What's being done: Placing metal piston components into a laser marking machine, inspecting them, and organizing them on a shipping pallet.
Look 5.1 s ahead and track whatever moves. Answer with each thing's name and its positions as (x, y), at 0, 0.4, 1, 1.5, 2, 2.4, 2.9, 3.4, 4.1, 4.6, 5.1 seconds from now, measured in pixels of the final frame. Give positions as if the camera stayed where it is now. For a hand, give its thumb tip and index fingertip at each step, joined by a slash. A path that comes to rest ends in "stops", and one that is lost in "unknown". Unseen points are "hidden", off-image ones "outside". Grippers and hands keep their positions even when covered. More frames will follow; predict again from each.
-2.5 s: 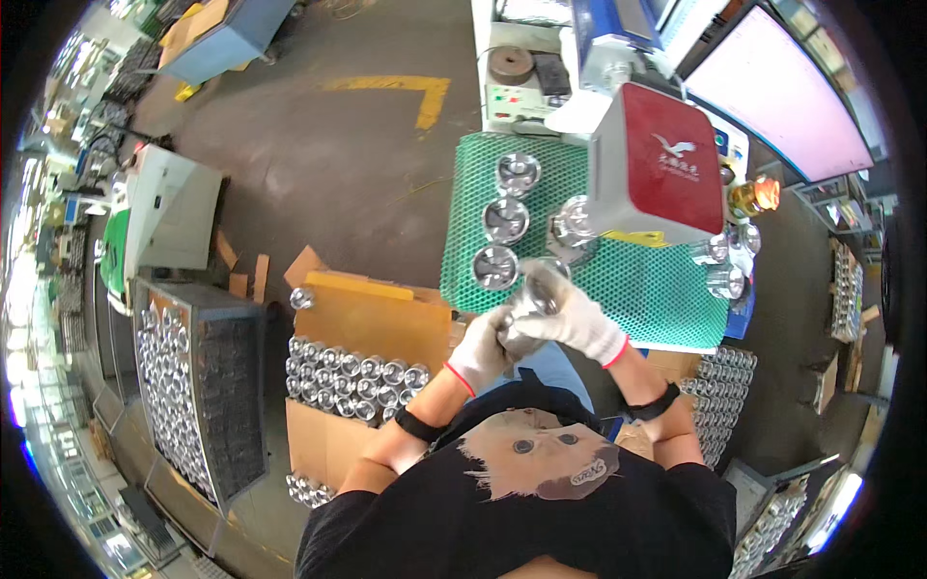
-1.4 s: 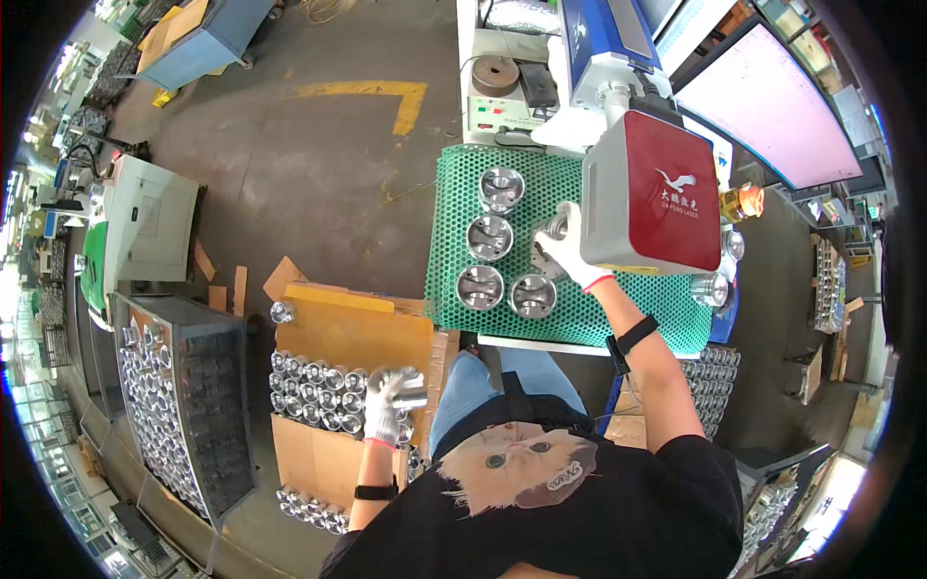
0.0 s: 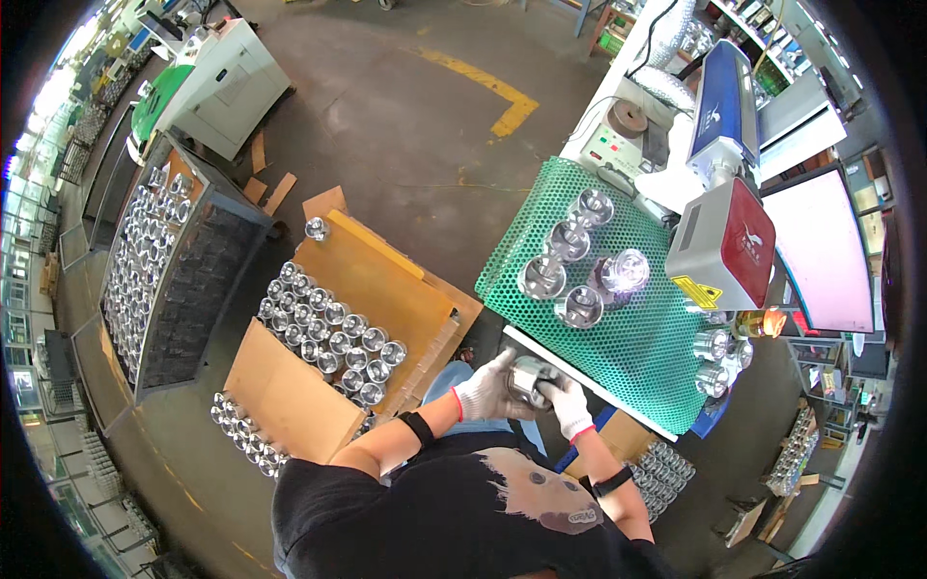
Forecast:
silver metal piston: (530, 381) (535, 329) (526, 325) hidden hidden hidden hidden hidden hidden hidden hidden
pair of silver pistons: (579, 224) (579, 224) (579, 224) (584, 225) (555, 250) (420, 408) (419, 338) (404, 318) (391, 323) stops
bunch of three silver pistons: (561, 292) (561, 292) (552, 302) (594, 378) (612, 391) (497, 371) (405, 292) (425, 285) (368, 264) (334, 252) (320, 253)
left hand: (514, 348)/(541, 371) (516, 305)/(537, 316) (505, 315)/(525, 330) (574, 238)/(591, 216) (556, 245)/(553, 246) (418, 404)/(416, 398) (421, 335)/(419, 330) (405, 316)/(403, 313) (346, 375)/(311, 377) (349, 376)/(317, 380) unknown
right hand: (540, 384)/(538, 368) (544, 337)/(553, 330) (542, 321)/(548, 295) (584, 393)/(582, 382) (614, 405)/(604, 390) (524, 371)/(502, 364) (418, 286)/(406, 284) (439, 281)/(425, 278) (378, 262)/(367, 256) (340, 253)/(333, 247) (332, 253)/(320, 244)

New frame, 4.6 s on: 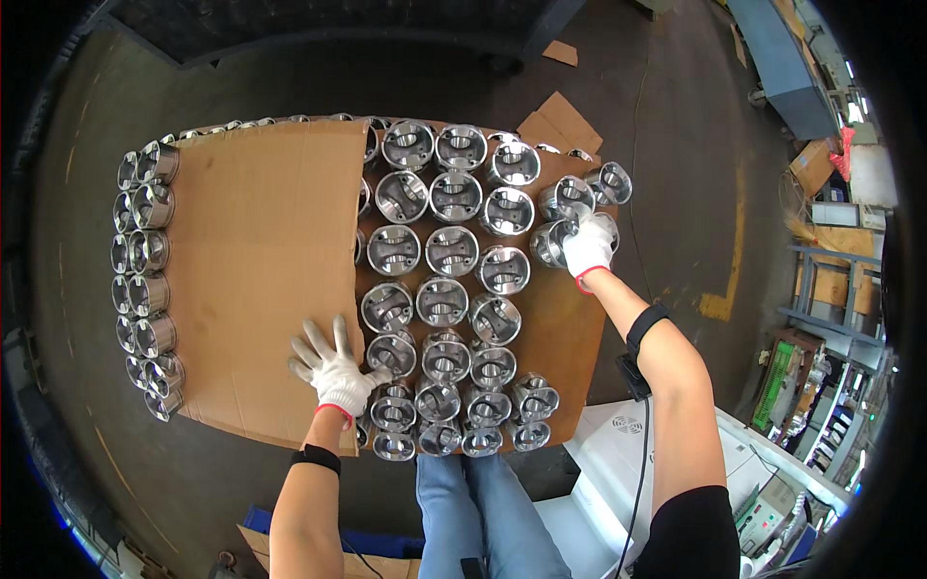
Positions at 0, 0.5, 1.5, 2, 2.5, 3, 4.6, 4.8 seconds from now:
pair of silver pistons: (533, 415) (533, 415) (533, 415) (533, 406) (595, 273) (594, 257) hidden hidden
bunch of three silver pistons: (574, 224) (569, 204) (554, 223) (554, 223) (554, 223) (554, 223) hidden hidden
right hand: (574, 234)/(575, 213) (572, 222)/(577, 192) (551, 346)/(555, 325) (537, 412)/(536, 400) (599, 283)/(597, 262) (611, 220)/(611, 196) outside outside

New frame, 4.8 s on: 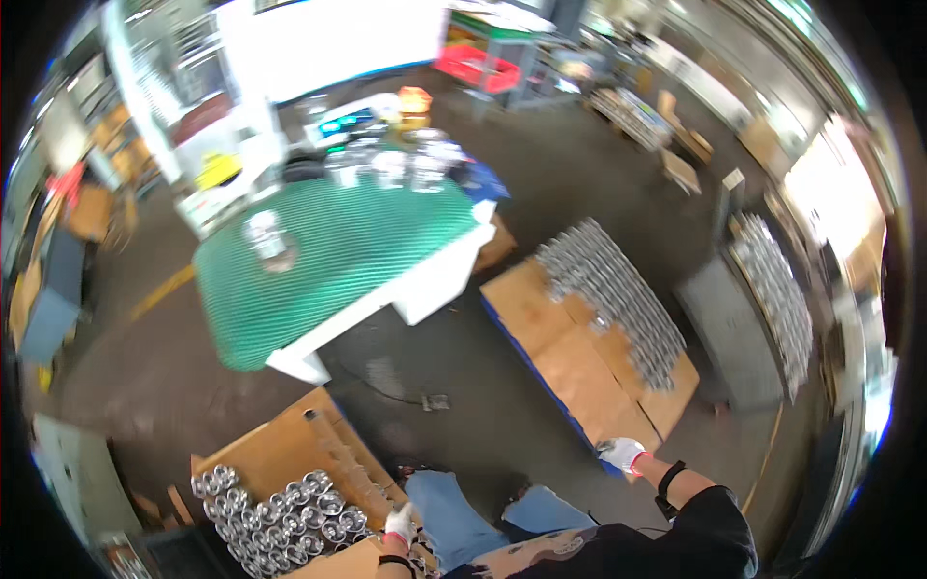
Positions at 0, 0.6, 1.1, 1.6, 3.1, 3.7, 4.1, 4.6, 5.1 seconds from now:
left hand: (410, 504)/(409, 504) (539, 453)/(524, 443) (519, 402)/(504, 399) (543, 371)/(534, 372) (688, 447)/(669, 451) (700, 500)/(690, 510) (720, 482)/(713, 493) (706, 464)/(700, 471) (667, 414)/(654, 418)
right hand: (599, 457)/(599, 451) (591, 568)/(588, 571) (640, 463)/(636, 461) (657, 467)/(652, 468) (763, 407)/(756, 401) (717, 352)/(705, 346) (669, 352)/(660, 338) (665, 348)/(658, 340) (659, 352)/(661, 338)

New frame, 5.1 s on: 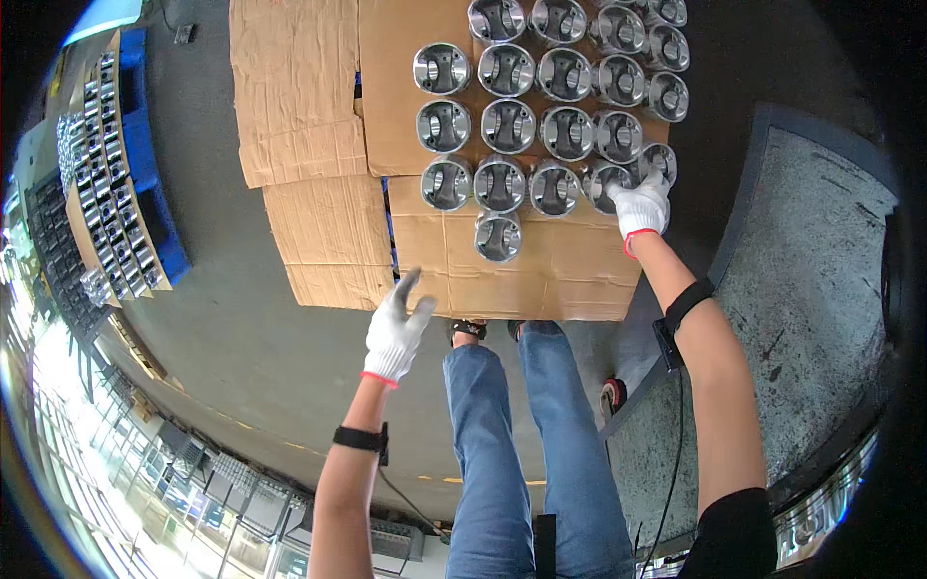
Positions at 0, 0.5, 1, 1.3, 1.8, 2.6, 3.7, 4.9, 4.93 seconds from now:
bunch of three silver pistons: (633, 182) (615, 261) (605, 351) (611, 353) (608, 377) (537, 501) hidden (150, 111) (131, 91)
bunch of three silver pistons: (481, 201) (481, 201) (492, 205) (483, 206) (462, 198) (302, 372) (229, 451) (42, 224) (32, 212)
left hand: (431, 304)/(413, 276) (489, 223)/(471, 163) (490, 223)/(469, 157) (483, 231)/(481, 177) (452, 216)/(469, 186) (315, 367)/(316, 356) (227, 443)/(232, 438) (48, 235)/(48, 222) (38, 217)/(37, 202)
right hand: (614, 182)/(652, 166) (614, 275)/(630, 251) (598, 367)/(619, 345) (603, 370)/(625, 349) (601, 394)/(625, 372) (537, 497)/(555, 480) (346, 457)/(349, 444) (154, 114)/(162, 100) (139, 90)/(144, 74)

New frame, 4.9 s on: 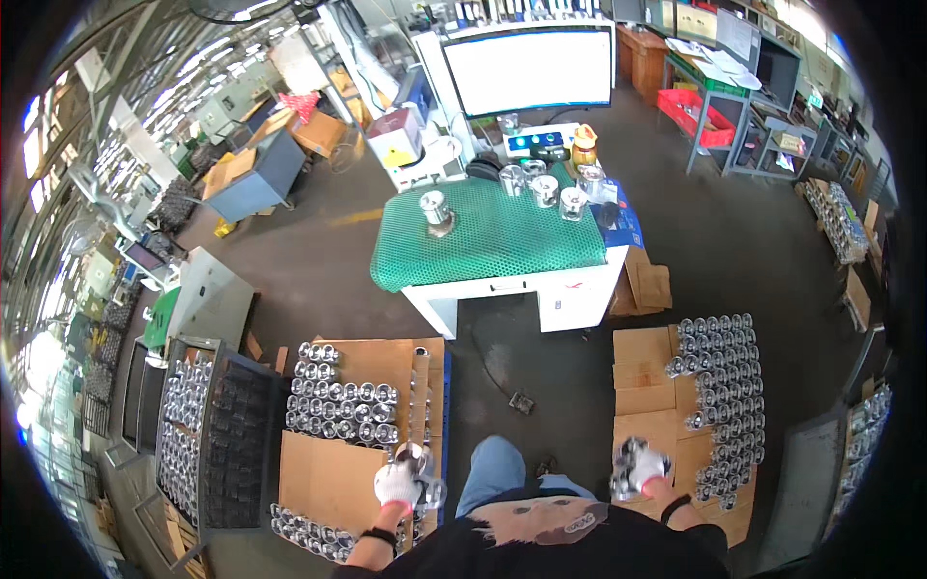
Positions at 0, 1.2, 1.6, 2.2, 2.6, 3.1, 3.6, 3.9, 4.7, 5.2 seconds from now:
bunch of three silver pistons: (634, 469) (529, 225) (531, 213) stops
bunch of three silver pistons: (414, 475) (490, 211) (493, 202) stops
bunch of three silver pistons: (681, 360) (681, 360) (681, 360) (681, 360) (678, 366) (672, 379) (638, 439) (628, 467) (512, 303) (462, 247)
left hand: (415, 484)/(409, 466) (491, 221)/(497, 208) (487, 252)/(494, 238) (543, 360)/(534, 355) (546, 368)/(536, 365) (534, 376)/(525, 376) (496, 400)/(492, 400) (413, 491)/(412, 493) (417, 368)/(416, 366) (409, 318)/(407, 319)
right hand: (626, 468)/(629, 460) (519, 230)/(528, 222) (603, 295)/(608, 287) (670, 366)/(680, 360) (674, 373)/(675, 366) (668, 374)/(672, 382) (641, 435)/(638, 436) (638, 451)/(630, 455) (513, 310)/(512, 307) (469, 258)/(461, 251)

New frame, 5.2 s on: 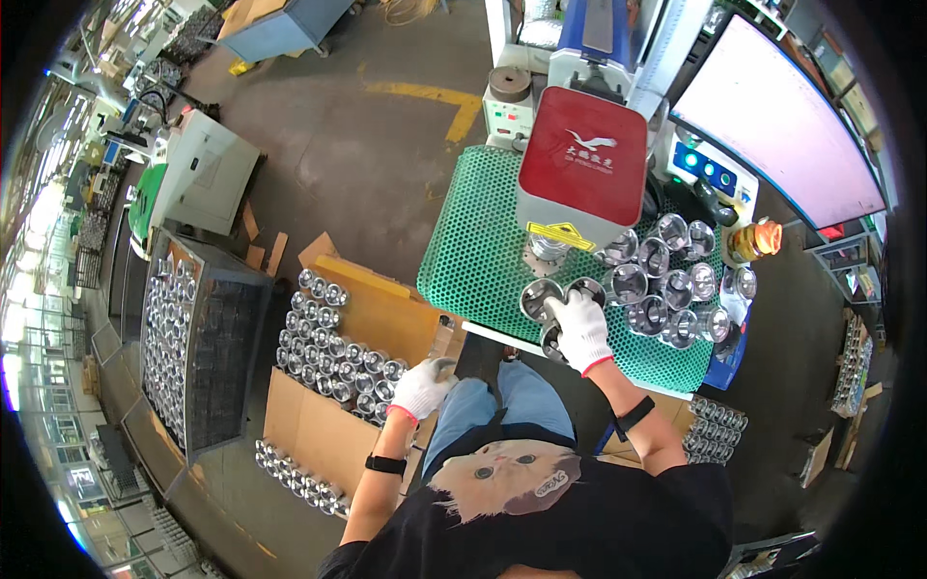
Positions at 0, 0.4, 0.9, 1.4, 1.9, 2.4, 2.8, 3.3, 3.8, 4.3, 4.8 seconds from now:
silver metal piston: (546, 248) (546, 248) (546, 248) (546, 248) (546, 248) (487, 253) (375, 393) (376, 395) (412, 352) (455, 347) (447, 356)
silver metal piston: hidden (563, 363) (382, 349) (374, 317) (579, 345) (563, 274) (550, 229) (544, 223) (546, 237) stops
left hand: (455, 379)/(451, 363) (426, 374)/(422, 361) (417, 333)/(442, 333) (366, 328)/(377, 303) (535, 259)/(517, 218) (507, 253)/(481, 232) (378, 382)/(366, 371) (379, 391)/(370, 372) (427, 360)/(418, 333) (458, 372)/(450, 320) (427, 321)/(464, 321)
right hand: (561, 322)/(555, 304) (573, 352)/(568, 331) (429, 373)/(389, 371) (445, 338)/(444, 304) (605, 327)/(588, 322) (586, 268)/(596, 248) (542, 238)/(560, 211) (540, 231)/(549, 217) (536, 287)/(554, 263) (501, 345)/(481, 345) (444, 394)/(463, 324)

